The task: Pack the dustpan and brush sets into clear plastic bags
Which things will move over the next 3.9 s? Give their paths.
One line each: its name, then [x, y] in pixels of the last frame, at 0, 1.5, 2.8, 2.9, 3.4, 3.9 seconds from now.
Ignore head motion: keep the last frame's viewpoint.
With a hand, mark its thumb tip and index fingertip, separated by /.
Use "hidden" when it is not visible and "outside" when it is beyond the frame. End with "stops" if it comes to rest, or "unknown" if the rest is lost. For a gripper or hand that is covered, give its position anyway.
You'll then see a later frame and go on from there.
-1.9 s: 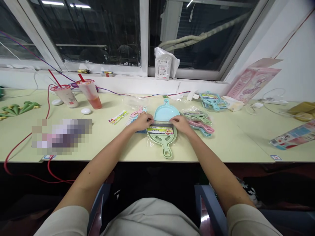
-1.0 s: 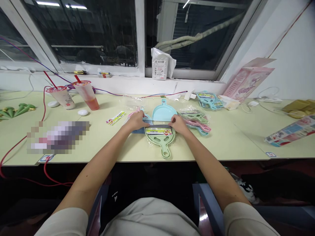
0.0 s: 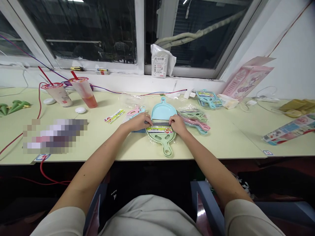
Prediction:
bagged green dustpan and brush set: [162, 134] [164, 142] [165, 141] stops
left hand: [150, 125]/[154, 128] [157, 133]/[162, 132] [149, 128]/[156, 134] [148, 128]/[156, 134] [150, 128]/[155, 134] [151, 127]/[158, 131]
right hand: [173, 124]/[170, 125] [176, 133]/[167, 134] [178, 130]/[171, 131] [177, 131]/[168, 131] [174, 130]/[167, 131] [174, 129]/[168, 130]

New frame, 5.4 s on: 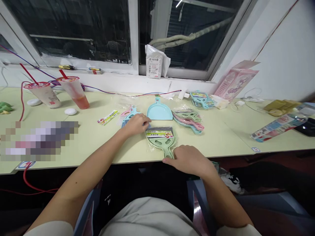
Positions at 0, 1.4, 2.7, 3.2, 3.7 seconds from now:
bagged green dustpan and brush set: [161, 140] [187, 111] [186, 111] [191, 111] [191, 111]
left hand: [147, 123]/[151, 123] [135, 110]/[137, 110] [135, 110]/[137, 112] [130, 110]/[132, 111] [130, 116]/[131, 115]
right hand: [164, 156]/[176, 161] [192, 113]/[194, 115] [186, 109]/[190, 112] [175, 104]/[173, 105] [158, 115]/[155, 115]

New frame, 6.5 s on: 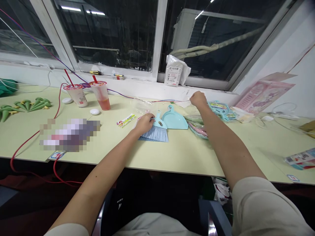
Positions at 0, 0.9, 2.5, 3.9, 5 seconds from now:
light blue dustpan: [174, 119] [174, 119] [184, 101] [170, 127] [171, 125]
light blue hand brush: [157, 128] [156, 125] [156, 119] [171, 127] [174, 126]
clear plastic bag: [185, 99] [185, 141] [188, 146] stops
left hand: [153, 120]/[155, 119] [149, 116]/[152, 115] [149, 110]/[151, 109] [165, 119]/[164, 118] [165, 120]/[163, 118]
right hand: [191, 99]/[191, 98] [188, 155]/[186, 156] [192, 102]/[192, 98] [169, 120]/[167, 119] [171, 118]/[171, 118]

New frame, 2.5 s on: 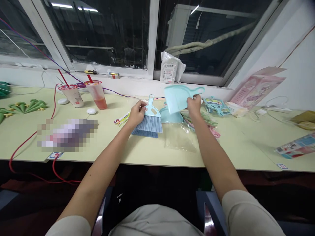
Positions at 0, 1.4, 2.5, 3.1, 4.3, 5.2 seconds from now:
light blue dustpan: [179, 98] [165, 123] [167, 122] [174, 111] [167, 119] [166, 125]
light blue hand brush: [150, 116] [163, 122] [165, 121] [173, 111] [166, 118] [166, 125]
yellow printed label card: [122, 119] [122, 119] [122, 119] [122, 119] [133, 110] [165, 130]
left hand: [145, 108]/[147, 106] [161, 116]/[160, 115] [161, 117]/[159, 115] [142, 115]/[143, 115] [129, 110]/[128, 109] [160, 121]/[163, 121]
right hand: [187, 98]/[187, 95] [164, 116]/[163, 116] [167, 115]/[167, 114] [180, 110]/[181, 109] [173, 116]/[174, 113] [166, 119]/[166, 115]

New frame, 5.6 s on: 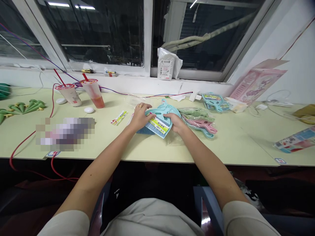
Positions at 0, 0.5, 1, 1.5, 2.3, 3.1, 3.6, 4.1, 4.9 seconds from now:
light blue dustpan: [162, 121] [172, 108] [166, 109] [160, 113] [155, 109] [145, 123] [143, 123] [149, 118] [156, 116]
light blue hand brush: [161, 121] [171, 108] [165, 109] [160, 113] [154, 108] [144, 121] [142, 123] [148, 118] [155, 116]
yellow printed label card: [159, 125] [168, 109] [160, 111] [155, 114] [149, 108] [142, 119] [140, 121] [147, 116] [156, 116]
clear plastic bag: [174, 138] [174, 138] [174, 138] [174, 138] [174, 138] [177, 135] [177, 134] [168, 124] [167, 115]
left hand: [153, 114]/[152, 108] [132, 108]/[133, 106] [154, 108]/[153, 110] [154, 116]/[155, 112] [150, 113]/[150, 107] [141, 123]/[137, 119] [139, 125]/[135, 121] [147, 120]/[142, 115] [157, 119]/[155, 113]
right hand: [161, 115]/[162, 114] [179, 107]/[178, 105] [172, 109]/[171, 104] [164, 113]/[166, 108] [168, 109]/[166, 110] [167, 129]/[175, 130] [167, 137]/[172, 134] [166, 125]/[169, 126] [161, 119]/[164, 122]

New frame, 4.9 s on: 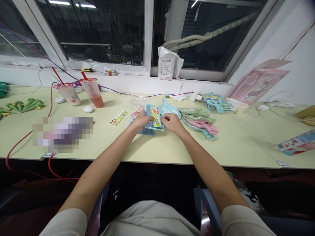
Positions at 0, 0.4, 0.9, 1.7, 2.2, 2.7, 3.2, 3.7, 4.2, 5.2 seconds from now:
light blue dustpan: [156, 117] [156, 115] [156, 114] [154, 115] [155, 115] [156, 113] [158, 113] [160, 112] [161, 113] [165, 132]
light blue hand brush: [155, 116] [155, 115] [155, 114] [153, 114] [154, 114] [155, 112] [157, 113] [159, 112] [160, 112] [164, 131]
yellow printed label card: [156, 117] [153, 115] [151, 114] [150, 114] [151, 115] [152, 113] [154, 113] [155, 112] [156, 112] [161, 130]
clear plastic bag: [168, 115] [166, 114] [162, 116] [160, 116] [160, 116] [159, 115] [158, 114] [158, 114] [158, 113] [163, 133]
left hand: [157, 119]/[155, 113] [153, 119]/[152, 113] [151, 117]/[152, 112] [150, 117]/[148, 113] [150, 113]/[143, 103] [145, 108]/[147, 109] [146, 110]/[148, 109] [146, 110]/[148, 107] [144, 113]/[145, 109] [158, 127]/[161, 121]
right hand: [161, 119]/[164, 123] [172, 109]/[171, 112] [175, 107]/[172, 109] [172, 113]/[171, 112] [172, 116]/[171, 112] [173, 115]/[171, 111] [175, 112]/[172, 111] [176, 111]/[177, 114] [176, 108]/[180, 112] [176, 146]/[184, 152]

